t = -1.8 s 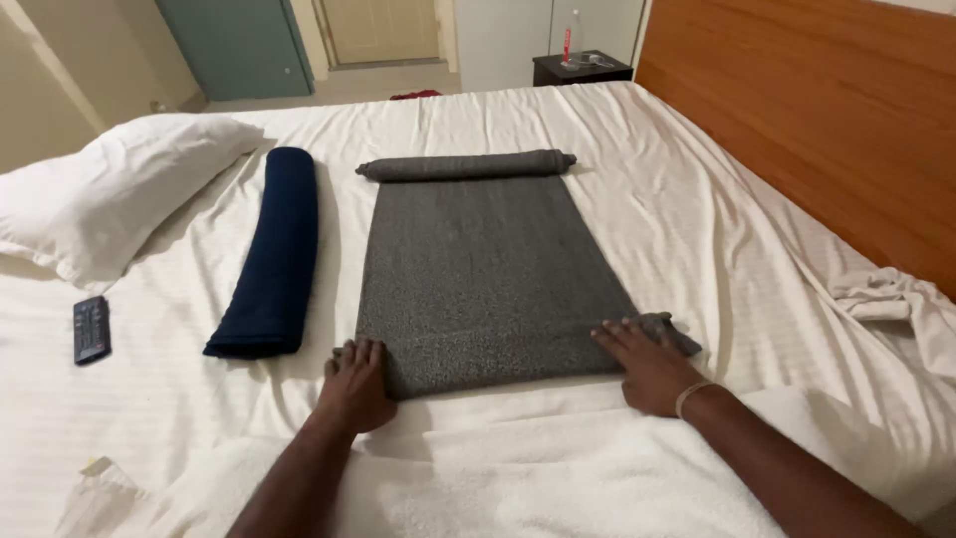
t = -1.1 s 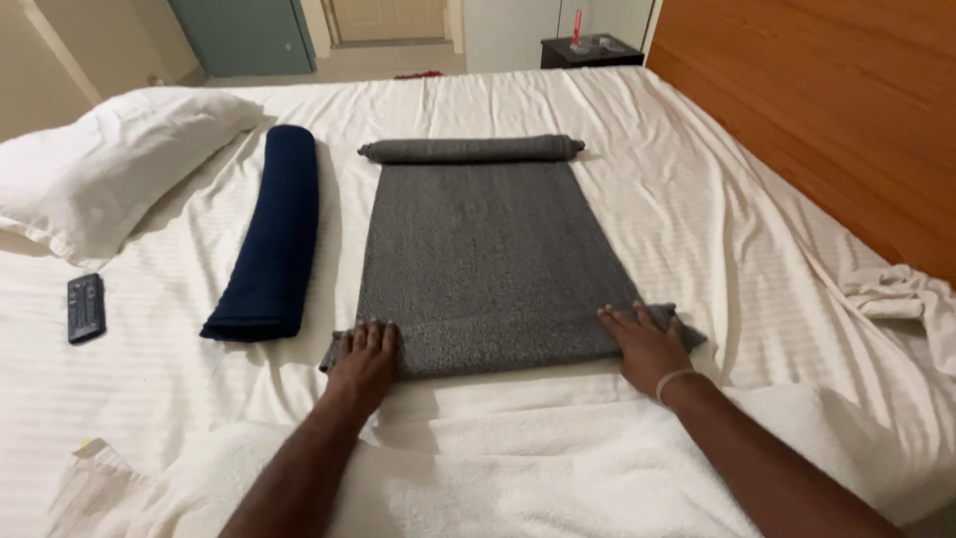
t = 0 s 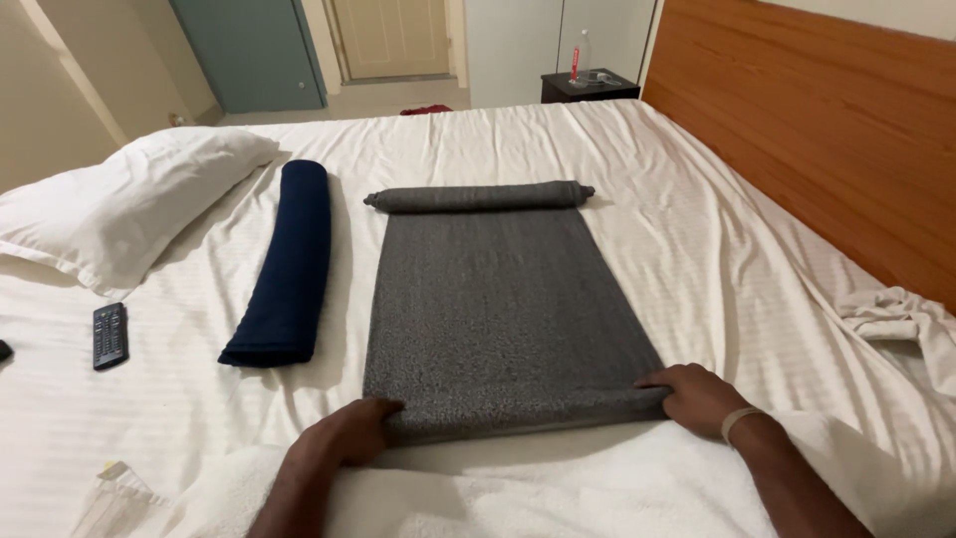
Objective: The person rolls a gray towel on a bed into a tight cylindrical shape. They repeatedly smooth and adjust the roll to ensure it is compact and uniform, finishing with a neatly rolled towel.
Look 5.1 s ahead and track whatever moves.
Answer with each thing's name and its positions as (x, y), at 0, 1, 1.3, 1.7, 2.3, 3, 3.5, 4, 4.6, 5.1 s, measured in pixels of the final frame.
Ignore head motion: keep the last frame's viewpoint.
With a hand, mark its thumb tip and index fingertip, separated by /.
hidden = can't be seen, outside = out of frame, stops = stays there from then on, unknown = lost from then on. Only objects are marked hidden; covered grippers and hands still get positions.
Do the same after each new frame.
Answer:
gray towel: (499, 311) (497, 290) (496, 285) (495, 284) (499, 277) (499, 294) (497, 292) (495, 292) stops
left hand: (397, 437)/(404, 402) (375, 395)/(371, 381) (370, 378)/(363, 371) (373, 370)/(363, 381) (383, 357)/(370, 362) (374, 379)/(358, 390) (492, 426)/(486, 370) (477, 406)/(445, 348) (413, 407)/(439, 353) (387, 418)/(401, 353)
right hand: (680, 407)/(642, 387) (677, 363)/(669, 350) (661, 357)/(678, 368) (673, 356)/(684, 359) (658, 336)/(667, 332) (671, 363)/(683, 365) (519, 425)/(505, 376) (595, 398)/(619, 336) (615, 395)/(598, 338) (655, 389)/(636, 337)

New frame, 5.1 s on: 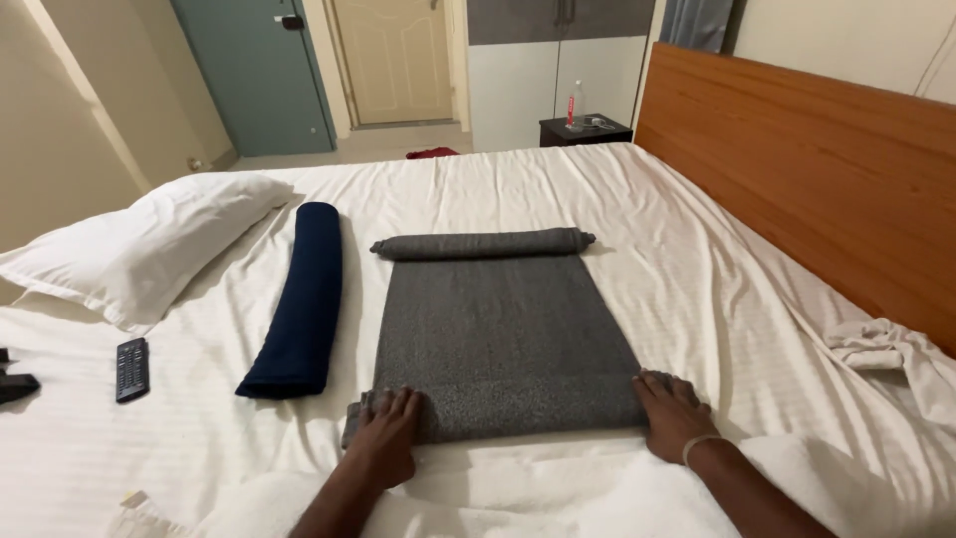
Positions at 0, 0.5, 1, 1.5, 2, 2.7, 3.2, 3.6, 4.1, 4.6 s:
gray towel: (496, 332) (500, 335) (500, 331) (502, 358) (501, 349) (500, 336) (499, 334) (500, 344) (501, 346) (502, 363)
left hand: (398, 459)/(412, 393) (396, 439)/(414, 394) (398, 435)/(417, 394) (381, 465)/(409, 435) (374, 419)/(365, 415) (380, 413)/(368, 420) (382, 396)/(368, 414) (371, 404)/(365, 420) (377, 415)/(370, 429) (404, 427)/(381, 390)
right hand: (658, 429)/(637, 378) (671, 430)/(642, 384) (668, 428)/(643, 384) (692, 442)/(674, 428) (697, 415)/(685, 409) (670, 392)/(673, 398) (664, 385)/(673, 387) (683, 386)/(683, 395) (683, 380)/(684, 388) (647, 408)/(640, 372)

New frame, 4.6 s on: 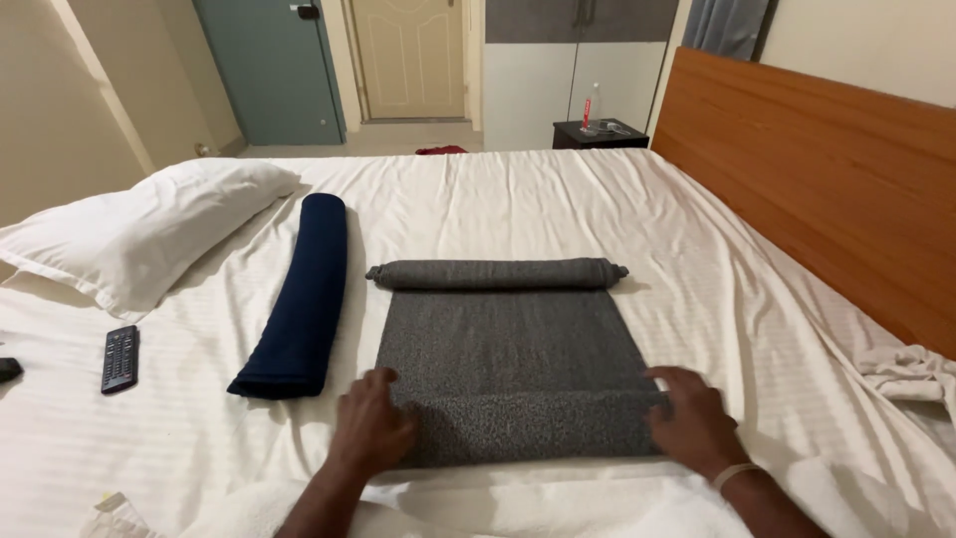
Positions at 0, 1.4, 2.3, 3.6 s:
left hand: (404, 419)/(382, 379) (410, 443)/(410, 390) (420, 449)/(370, 393) (394, 455)/(411, 398)
right hand: (655, 412)/(650, 374) (642, 439)/(646, 381) (646, 443)/(667, 384) (648, 434)/(628, 396)

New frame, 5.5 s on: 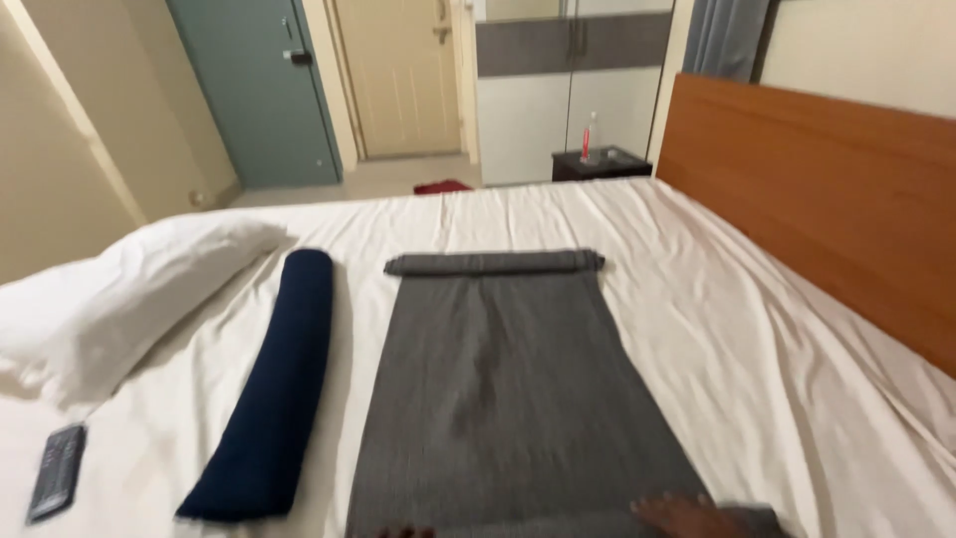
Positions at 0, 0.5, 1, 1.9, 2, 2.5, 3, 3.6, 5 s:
gray towel: (505, 389) (513, 422) (508, 433) (506, 438) (507, 427) stops
right hand: outside/(637, 507) outside/(642, 526) outside outside/(677, 527) outside/(714, 526) outside/(755, 529) outside/(757, 514) outside/(769, 537) (729, 532)/outside

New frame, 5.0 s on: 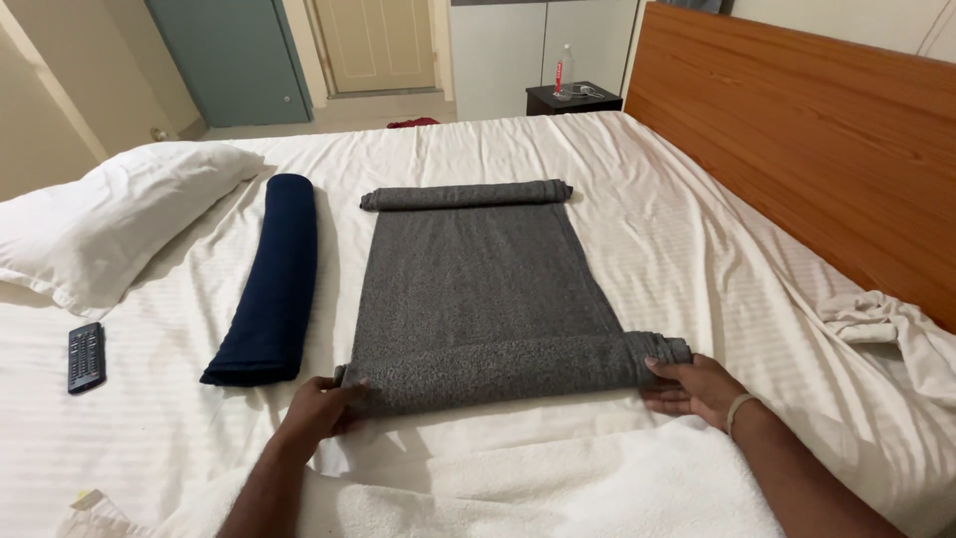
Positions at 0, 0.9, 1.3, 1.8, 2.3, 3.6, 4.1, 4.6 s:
gray towel: (481, 293) (483, 315) stops
left hand: (362, 384)/(354, 399) (381, 404)/(345, 366) (431, 452)/(447, 379) (397, 427)/(395, 379) (375, 425)/(344, 387) (381, 434)/(340, 393) (396, 433)/(415, 378) (357, 442)/(376, 395)
right hand: (648, 362)/(654, 370) (666, 372)/(690, 338) (559, 437)/(529, 378) (607, 416)/(581, 359) (661, 414)/(657, 359) (636, 418)/(630, 365) (605, 418)/(570, 361) (670, 403)/(626, 372)

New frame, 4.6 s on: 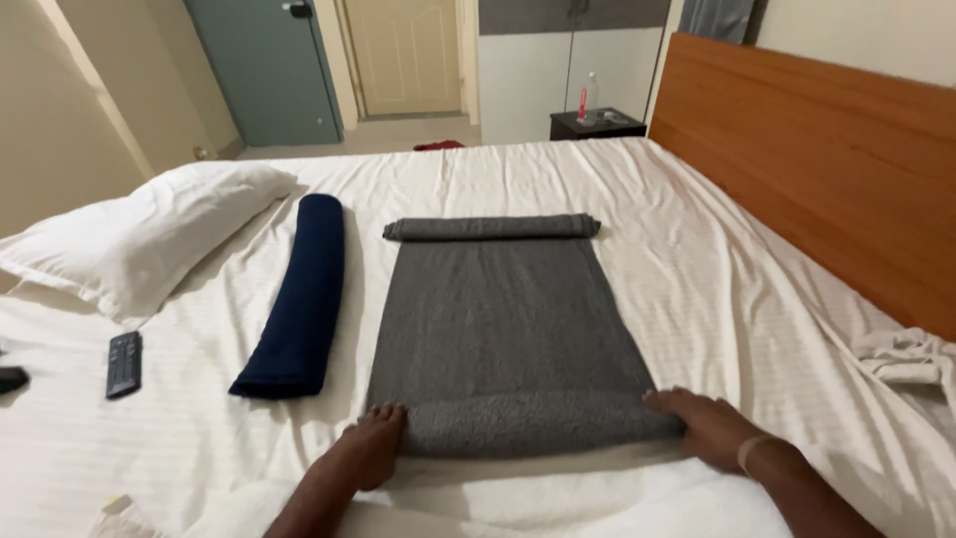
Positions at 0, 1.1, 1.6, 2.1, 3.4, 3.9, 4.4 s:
gray towel: (503, 330) (506, 328) (510, 343) (506, 335) (513, 349) (511, 344) (511, 341)
left hand: (379, 453)/(398, 408) (350, 436)/(370, 416) (356, 422)/(363, 435) (370, 411)/(363, 417) (376, 413)/(369, 433) (385, 420)/(365, 409) (495, 479)/(494, 399)
right hand: (696, 434)/(651, 399) (721, 413)/(692, 397) (719, 404)/(725, 416) (703, 397)/(711, 399) (700, 399)/(710, 400) (681, 388)/(689, 366) (534, 474)/(515, 399)

